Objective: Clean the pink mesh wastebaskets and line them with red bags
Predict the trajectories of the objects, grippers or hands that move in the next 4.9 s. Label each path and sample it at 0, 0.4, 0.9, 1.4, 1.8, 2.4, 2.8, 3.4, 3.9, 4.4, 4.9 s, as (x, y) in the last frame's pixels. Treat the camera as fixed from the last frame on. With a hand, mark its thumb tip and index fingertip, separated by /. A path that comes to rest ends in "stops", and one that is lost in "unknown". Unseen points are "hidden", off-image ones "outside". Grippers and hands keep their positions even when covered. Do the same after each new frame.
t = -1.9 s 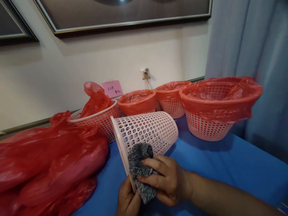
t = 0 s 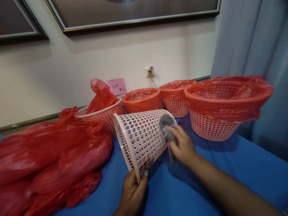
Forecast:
gray speckled cleaning cloth: (168, 133) (151, 161) (178, 130) (155, 144) (152, 153) (149, 158) (175, 133) (151, 157) (147, 170) (163, 140) (142, 147)
left hand: (148, 172)/(151, 165) (158, 179)/(163, 172) (151, 171)/(154, 163) (147, 170)/(149, 163) (155, 176)/(158, 168) (155, 178)/(154, 165) (148, 172)/(151, 158) (145, 174)/(148, 165) (153, 175)/(154, 168) (140, 174)/(145, 164) (135, 178)/(141, 168)
right hand: (172, 141)/(166, 128) (163, 180)/(148, 164) (176, 132)/(172, 121) (167, 157)/(156, 145) (166, 168)/(152, 154) (163, 178)/(147, 165) (174, 135)/(169, 124) (166, 168)/(152, 155) (161, 182)/(144, 168) (168, 153)/(160, 140) (150, 165)/(140, 150)

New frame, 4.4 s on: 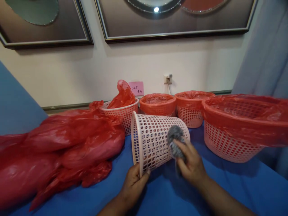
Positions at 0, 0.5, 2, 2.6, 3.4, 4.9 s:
gray speckled cleaning cloth: (176, 144) (157, 146) (150, 169) (151, 169) (152, 168) (158, 161)
left hand: (153, 170)/(157, 162) (146, 173)/(152, 166) (147, 179)/(150, 174) (152, 181)/(154, 176) unknown
right hand: (180, 158)/(174, 143) (163, 164)/(156, 147) (160, 189)/(145, 174) (157, 191)/(146, 171) (159, 193)/(145, 173) (163, 188)/(152, 167)

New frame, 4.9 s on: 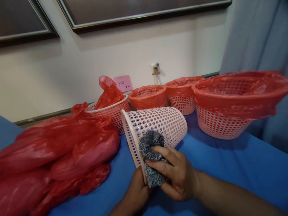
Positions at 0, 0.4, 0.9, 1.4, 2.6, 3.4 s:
empty pink mesh wastebasket: (153, 136) (144, 135) (147, 136) (146, 136) (151, 134) (152, 134)
gray speckled cleaning cloth: (153, 157) (170, 128) (151, 163) (176, 130) (152, 156) (155, 152)
left hand: (160, 175)/(162, 162) (152, 162)/(154, 153) (159, 179)/(159, 165) (154, 167)/(158, 154) (155, 172)/(156, 162) (153, 171)/(154, 160)
right hand: (161, 182)/(146, 165) (172, 137)/(167, 125) (161, 186)/(144, 171) (176, 133)/(171, 121) (161, 181)/(147, 163) (166, 169)/(153, 152)

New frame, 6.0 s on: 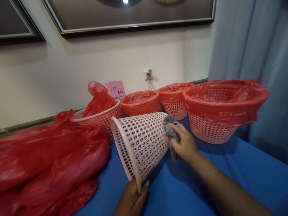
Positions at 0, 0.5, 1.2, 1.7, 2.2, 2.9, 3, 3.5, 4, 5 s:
empty pink mesh wastebasket: (141, 145) (143, 144) (142, 146) (141, 141) (123, 149) (131, 140) (130, 140) (131, 138) stops
gray speckled cleaning cloth: (172, 133) (154, 148) (175, 133) (169, 132) (174, 138) (175, 144) (176, 140) (172, 148) (172, 138) (173, 187)
left hand: (151, 180)/(156, 170) (143, 182)/(146, 174) (152, 183)/(161, 176) (137, 178)/(139, 171) (94, 184)/(99, 170) (144, 139)/(144, 127) (146, 137)/(145, 127) stops
right hand: (171, 141)/(165, 126) (162, 164)/(152, 147) (175, 137)/(168, 125) (172, 141)/(164, 128) (175, 142)/(166, 131) (174, 131)/(172, 124) (175, 132)/(175, 123) (169, 140)/(168, 132) (170, 138)/(167, 130) (165, 173)/(163, 167)

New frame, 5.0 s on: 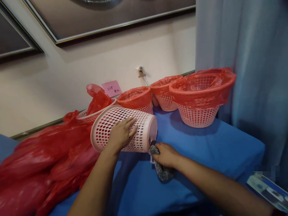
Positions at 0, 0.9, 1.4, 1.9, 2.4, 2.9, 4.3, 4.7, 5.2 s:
gray speckled cleaning cloth: (161, 163) (158, 158) (158, 152) (154, 148) (153, 141) hidden (158, 134) (159, 140) (150, 150)
right hand: (155, 154)/(153, 150) (155, 153)/(153, 146) (155, 150)/(153, 143) (154, 150)/(151, 142) (155, 143)/(153, 133) unknown

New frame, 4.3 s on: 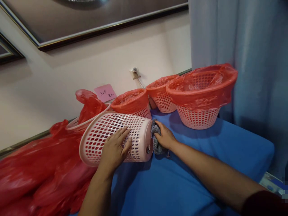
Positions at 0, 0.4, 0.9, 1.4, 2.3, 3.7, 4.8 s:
empty pink mesh wastebasket: (116, 138) (116, 138) (118, 137) (116, 139) (116, 137) (115, 139) (115, 160)
gray speckled cleaning cloth: (158, 140) (159, 146) (150, 161) (165, 150) (157, 139) (160, 179) (165, 164)
left hand: (130, 138)/(131, 130) (131, 138)/(131, 130) (130, 139)/(131, 130) (128, 136)/(127, 131) (144, 137)/(136, 121) (139, 137)/(134, 125) (100, 183)/(103, 169)
right hand: (155, 135)/(153, 125) (156, 139)/(154, 130) (154, 167)/(146, 163) (161, 141)/(159, 140) (153, 132)/(150, 130) (151, 160)/(148, 162) (167, 169)/(161, 159)

